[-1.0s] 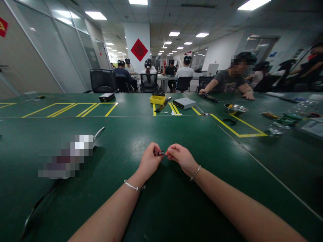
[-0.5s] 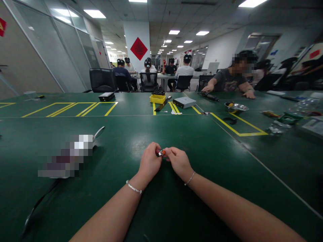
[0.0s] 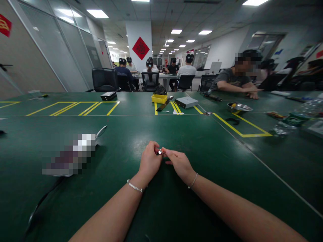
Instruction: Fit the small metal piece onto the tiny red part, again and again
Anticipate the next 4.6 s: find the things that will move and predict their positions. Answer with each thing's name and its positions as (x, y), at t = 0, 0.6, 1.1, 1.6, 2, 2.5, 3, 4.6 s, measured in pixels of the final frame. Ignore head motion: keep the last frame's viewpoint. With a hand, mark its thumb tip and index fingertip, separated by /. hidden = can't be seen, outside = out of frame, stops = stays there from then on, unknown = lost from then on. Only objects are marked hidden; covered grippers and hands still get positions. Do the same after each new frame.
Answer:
small silver metal piece: (160, 152) (195, 136) (226, 144) (261, 152) (261, 152) hidden hidden (167, 150)
tiny red part: (163, 151) hidden hidden (264, 154) (264, 154) hidden hidden hidden
left hand: (161, 153)/(159, 148) (163, 153)/(162, 145) (160, 151)/(161, 147) (161, 153)/(164, 147) (166, 157)/(168, 146) (166, 157)/(169, 150) (166, 157)/(169, 150) (167, 153)/(168, 156)
right hand: (167, 151)/(161, 150) (197, 135)/(195, 133) unknown

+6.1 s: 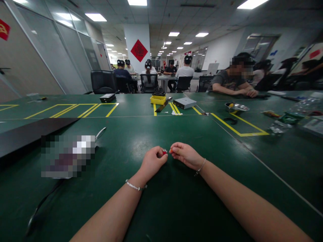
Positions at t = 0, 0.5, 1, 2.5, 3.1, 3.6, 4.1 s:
left hand: (166, 155)/(163, 158) (165, 151)/(167, 157) (165, 150)/(167, 155) (165, 155)/(164, 154) (166, 155)/(166, 154) (162, 150)/(162, 147) (159, 147)/(160, 145)
right hand: (172, 149)/(171, 149) (175, 145)/(174, 146) (174, 145)/(174, 147) (172, 145)/(166, 148) (167, 150)/(167, 149) (244, 139)/(242, 139) (238, 132)/(234, 128)

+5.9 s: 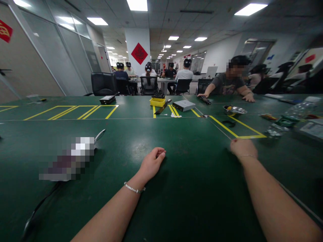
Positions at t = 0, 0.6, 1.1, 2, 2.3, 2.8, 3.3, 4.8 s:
small silver metal piece: hidden (164, 152) (164, 152) (162, 150) (162, 150) (163, 152) (162, 152) (247, 150)
tiny red part: hidden (244, 147) (219, 148) (169, 150) (170, 151) (168, 151) (165, 152) hidden
left hand: (164, 154)/(165, 151) (164, 155)/(166, 150) (162, 155)/(164, 150) (162, 151)/(164, 152) (160, 149)/(164, 156) (163, 154)/(163, 151) (163, 154)/(162, 153) (157, 150)/(158, 147)

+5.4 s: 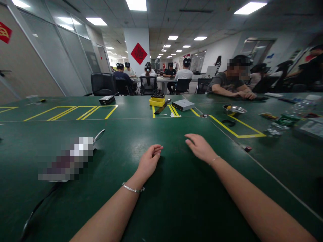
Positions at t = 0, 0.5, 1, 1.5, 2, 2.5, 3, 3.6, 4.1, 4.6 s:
small silver metal piece: (247, 149) (247, 149) (212, 150) (185, 152) (163, 153) (159, 152) (161, 151) (165, 152) stops
tiny red part: (250, 149) (250, 149) (250, 149) (250, 149) (250, 149) hidden hidden (170, 150) stops
left hand: (160, 153)/(161, 147) (162, 155)/(165, 151) (161, 157)/(165, 154) (163, 156)/(165, 152) (163, 156)/(164, 149) (159, 153)/(161, 145) (162, 152)/(160, 149) (162, 152)/(164, 156) stops
right hand: (188, 141)/(185, 137) (218, 138)/(223, 135) (244, 148)/(247, 145) (201, 137)/(198, 137) (178, 144)/(177, 140) (236, 148)/(235, 148) (189, 140)/(188, 138) (172, 147)/(169, 151) (170, 156)/(171, 151) (170, 151)/(167, 152)

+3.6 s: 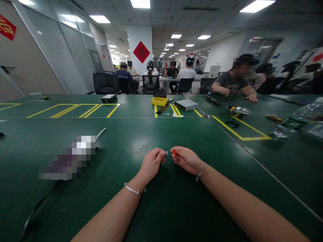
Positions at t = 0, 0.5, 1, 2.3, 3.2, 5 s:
right hand: (175, 148)/(172, 151) (173, 157)/(174, 152) (173, 152)/(170, 153) (175, 147)/(173, 154) (172, 155)/(171, 152) (168, 152)/(166, 150)

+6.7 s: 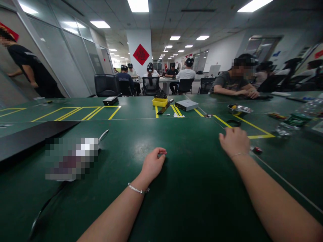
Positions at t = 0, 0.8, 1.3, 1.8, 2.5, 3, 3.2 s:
small silver metal piece: (256, 150) hidden hidden (167, 154) (167, 153) stops
tiny red part: (259, 151) (259, 151) (259, 151) (259, 151) (207, 151) (171, 151) (171, 151)
left hand: (163, 156)/(166, 151) (164, 156)/(167, 153) (167, 158)/(167, 153) (168, 156)/(169, 156) (168, 156)/(167, 156) (166, 153)/(169, 157) (166, 154)/(168, 150)
right hand: (220, 134)/(225, 131) (248, 146)/(254, 146) (207, 140)/(205, 141) (179, 147)/(178, 144) (239, 142)/(234, 141) (172, 152)/(171, 150) (173, 154)/(172, 149)

